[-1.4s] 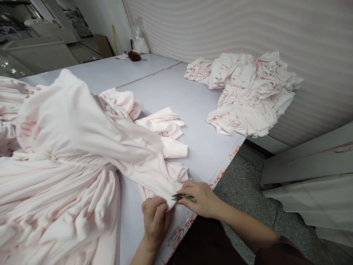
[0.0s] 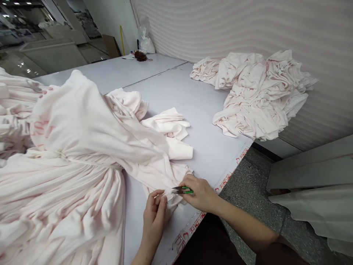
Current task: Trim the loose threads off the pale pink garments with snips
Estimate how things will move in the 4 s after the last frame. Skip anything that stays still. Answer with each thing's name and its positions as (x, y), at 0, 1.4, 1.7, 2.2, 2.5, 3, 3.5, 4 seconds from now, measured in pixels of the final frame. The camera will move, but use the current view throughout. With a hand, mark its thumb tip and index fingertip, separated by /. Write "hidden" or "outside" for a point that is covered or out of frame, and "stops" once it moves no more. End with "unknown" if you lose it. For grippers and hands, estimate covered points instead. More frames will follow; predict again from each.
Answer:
green-handled thread snips: (183, 190) (187, 184) (184, 183) (179, 185) (180, 182) (189, 172) (185, 175) (181, 187)
left hand: (163, 196)/(163, 193) (172, 188)/(175, 195) (172, 189)/(172, 194) (165, 180)/(163, 175) (165, 181)/(164, 173) (140, 173)/(137, 172) (171, 180)/(174, 182) (164, 195)/(166, 195)
right hand: (182, 195)/(178, 190) (184, 186)/(181, 183) (183, 187)/(181, 182) (175, 188)/(173, 182) (177, 186)/(174, 182) (189, 177)/(186, 173) (183, 179)/(181, 172) (178, 193)/(175, 185)

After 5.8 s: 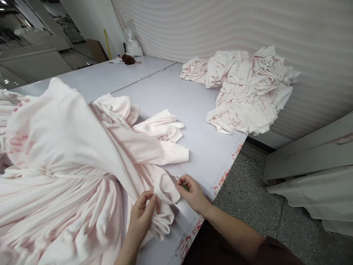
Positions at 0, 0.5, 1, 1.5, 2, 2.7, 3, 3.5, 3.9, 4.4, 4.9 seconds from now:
green-handled thread snips: (184, 185) (175, 194) (179, 198) (183, 202) (182, 203) (180, 202) (179, 203) (175, 201) (173, 201) (172, 196) (175, 213)
pale pink garment: (85, 140) (85, 143) (85, 142) (84, 140) (84, 140) (83, 140) (82, 140) (84, 139) (81, 142) (84, 147) (78, 145)
left hand: (157, 195)/(160, 198) (160, 200)/(164, 199) (166, 214)/(168, 220) (165, 215)/(169, 222) (164, 214)/(167, 222) (164, 214)/(165, 226) (165, 213)/(163, 227) (152, 202)/(154, 191) (151, 204)/(152, 197) (159, 211)/(157, 209) (162, 223)/(163, 230)
right hand: (175, 186)/(178, 186) (167, 200)/(169, 197) (181, 200)/(177, 198) (178, 207)/(175, 204) (177, 208)/(173, 203) (174, 208)/(170, 205) (174, 209)/(171, 206) (170, 207)/(167, 198) (168, 206)/(165, 199) (168, 205)/(167, 199) (170, 221)/(167, 213)

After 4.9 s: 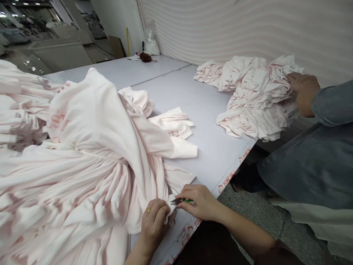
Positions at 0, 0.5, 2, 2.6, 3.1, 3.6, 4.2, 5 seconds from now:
green-handled thread snips: (182, 201) (183, 188) (182, 191) (179, 189) (176, 183) (179, 184) (180, 177) (170, 185)
pale pink garment: (108, 127) (108, 126) (107, 123) (107, 124) (111, 126) (113, 126) (123, 131) (117, 131)
left hand: (170, 207)/(171, 213) (149, 199)/(145, 205) (162, 201)/(165, 208) (159, 200)/(162, 207) (157, 185)/(157, 182) (163, 183)/(163, 183) (159, 205)/(154, 192) (163, 198)/(152, 196)
right hand: (177, 207)/(174, 200) (189, 189)/(183, 187) (177, 195)/(174, 192) (173, 196)/(169, 189) (172, 188)/(169, 182) (176, 187)/(173, 184) (175, 180)/(173, 179) (162, 192)/(164, 187)

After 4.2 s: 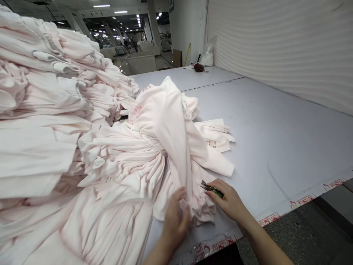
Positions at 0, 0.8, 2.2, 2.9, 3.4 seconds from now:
green-handled thread snips: (212, 189) (201, 192) (203, 202) (204, 199) (204, 189)
pale pink garment: (174, 129) (172, 127) (169, 123) stops
left hand: (185, 205)/(184, 191) (192, 201)/(182, 193) (184, 204)/(188, 210) (187, 202)/(189, 208) (186, 187)/(182, 184)
right hand: (207, 190)/(204, 187) (194, 195)/(195, 191) (199, 206)/(196, 198) (199, 202)/(195, 195) (205, 193)/(200, 190)

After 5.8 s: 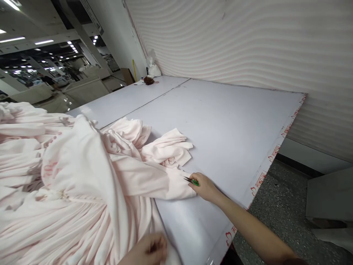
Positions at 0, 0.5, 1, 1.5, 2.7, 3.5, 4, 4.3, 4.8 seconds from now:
green-handled thread snips: (192, 181) (204, 178) (193, 189) (191, 197) (193, 210) (187, 205) (195, 195) (192, 197) (189, 204)
pale pink garment: (91, 169) (98, 168) (102, 168) (102, 168) (102, 166) (99, 167) stops
left hand: (168, 231)/(166, 238) (179, 185)/(180, 184) (174, 218)/(173, 217) (180, 204)/(179, 200) (177, 215)/(178, 223) (169, 202)/(168, 195) (187, 202)/(184, 205) (184, 203)/(181, 202) (168, 220)/(175, 219)
right hand: (190, 184)/(189, 183) (199, 178)/(197, 179) (193, 194)/(190, 192) (188, 202)/(188, 199) (189, 213)/(186, 209) (184, 206)/(183, 204) (192, 198)/(192, 198) (190, 201)/(190, 200) (193, 210)/(187, 206)

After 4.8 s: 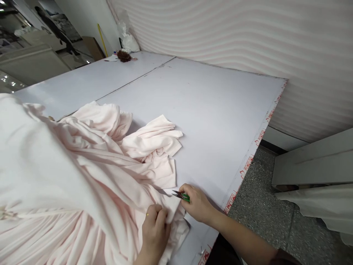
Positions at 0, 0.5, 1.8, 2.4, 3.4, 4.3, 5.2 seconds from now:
green-handled thread snips: (181, 195) (185, 205) (185, 204) (182, 201) (173, 182) (176, 179) (175, 193)
left hand: (161, 215)/(168, 214) (163, 217)/(169, 221) (163, 216)/(169, 220) (161, 215)/(166, 219) (152, 200)/(149, 203) (158, 195)/(159, 199) (157, 203)/(160, 209)
right hand: (186, 201)/(180, 197) (180, 213)/(177, 206) (180, 209)/(176, 206) (177, 210)/(174, 203) (174, 189)/(170, 183) (173, 185)/(171, 184) (172, 198)/(166, 195)

